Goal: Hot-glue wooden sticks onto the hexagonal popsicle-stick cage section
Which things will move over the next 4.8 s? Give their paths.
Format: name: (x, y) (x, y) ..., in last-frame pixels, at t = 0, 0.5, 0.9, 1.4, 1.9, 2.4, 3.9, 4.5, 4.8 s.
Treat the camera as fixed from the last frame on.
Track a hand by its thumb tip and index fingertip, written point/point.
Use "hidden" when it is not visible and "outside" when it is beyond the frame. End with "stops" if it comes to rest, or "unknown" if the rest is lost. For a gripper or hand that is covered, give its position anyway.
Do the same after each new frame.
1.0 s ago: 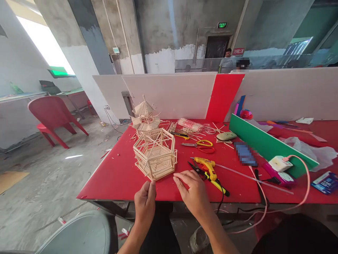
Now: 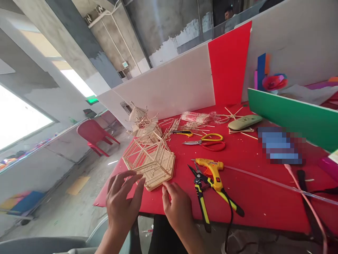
hexagonal wooden stick cage: (151, 161) (151, 161) (151, 161) (151, 161) (151, 161) (151, 161) (159, 163) (152, 164) (153, 163)
left hand: (142, 180)/(143, 178) (150, 163)/(152, 160) (150, 161)/(154, 159) (151, 161)/(155, 159) (151, 162)/(153, 159) (117, 176)/(121, 182) (126, 195)/(134, 190) (126, 188)/(132, 184) (118, 191)/(126, 185)
right hand: (167, 188)/(163, 182) (169, 189)/(165, 179) (168, 189)/(164, 180) (168, 189)/(164, 181) (168, 189)/(164, 181) (168, 190)/(164, 183) (173, 138)/(172, 141) (173, 147)/(169, 150) (173, 151)/(171, 152)

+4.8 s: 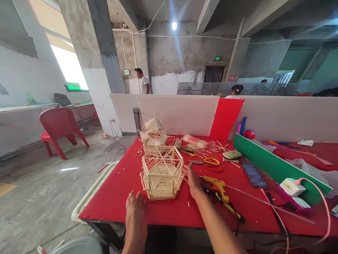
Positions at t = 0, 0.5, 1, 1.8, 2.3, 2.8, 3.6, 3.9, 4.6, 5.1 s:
left hand: (131, 195)/(135, 191) (127, 191)/(134, 187) (135, 196)/(134, 190) (142, 198)/(138, 192) (146, 197)/(149, 200) (143, 200)/(146, 199) (129, 153)/(132, 157) (134, 152)/(136, 156) stops
right hand: (191, 163)/(182, 165) (188, 175)/(183, 173) (189, 185)/(188, 180) (190, 188)/(188, 181) (190, 188)/(187, 182) (187, 188)/(187, 183) (184, 145)/(185, 145) (162, 137)/(164, 136) (153, 137)/(157, 139) (150, 131)/(155, 133)

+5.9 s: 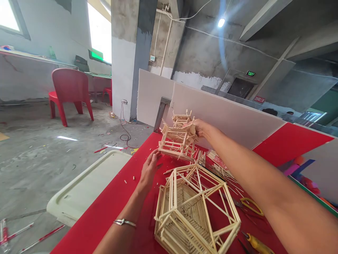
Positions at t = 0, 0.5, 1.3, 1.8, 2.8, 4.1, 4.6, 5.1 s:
left hand: (155, 154)/(159, 149) (153, 154)/(150, 146) (153, 154)/(149, 144) (151, 153)/(152, 149) (153, 153)/(161, 152) (156, 160)/(156, 169) (146, 239)/(145, 223) (157, 243)/(154, 214)
right hand: (181, 122)/(181, 126) (178, 122)/(179, 126) (181, 120)/(181, 123) (181, 123)/(182, 126) (191, 136)/(193, 137) outside/(272, 245) outside outside/(238, 228)

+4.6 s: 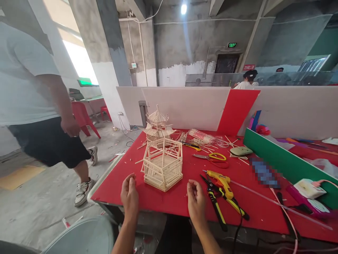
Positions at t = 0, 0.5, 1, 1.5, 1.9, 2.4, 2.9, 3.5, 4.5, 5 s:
left hand: (132, 178)/(134, 176) (142, 182)/(139, 171) (141, 183)/(139, 172) (142, 184)/(142, 173) stops
right hand: (190, 185)/(189, 182) (186, 186)/(190, 167) (186, 187)/(188, 168) (187, 187)/(189, 168) (187, 187)/(189, 169) (188, 187)/(189, 169) (188, 188)/(189, 169) (187, 187)/(189, 170) (187, 188)/(188, 170) (186, 188)/(186, 171)

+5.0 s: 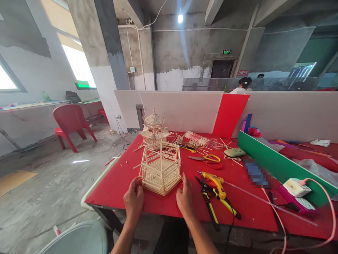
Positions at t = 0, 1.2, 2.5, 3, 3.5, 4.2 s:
right hand: (182, 190)/(182, 173) (182, 190)/(181, 173) (251, 164)/(253, 155) (248, 162)/(243, 150) (174, 198)/(181, 177) (181, 196)/(186, 176)

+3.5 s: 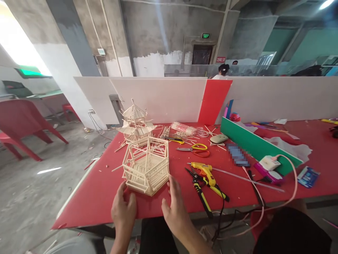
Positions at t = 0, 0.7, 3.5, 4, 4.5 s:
right hand: (165, 199)/(171, 176) (173, 195)/(177, 173) (172, 184)/(174, 166) (174, 177)/(175, 161) (176, 189)/(177, 168)

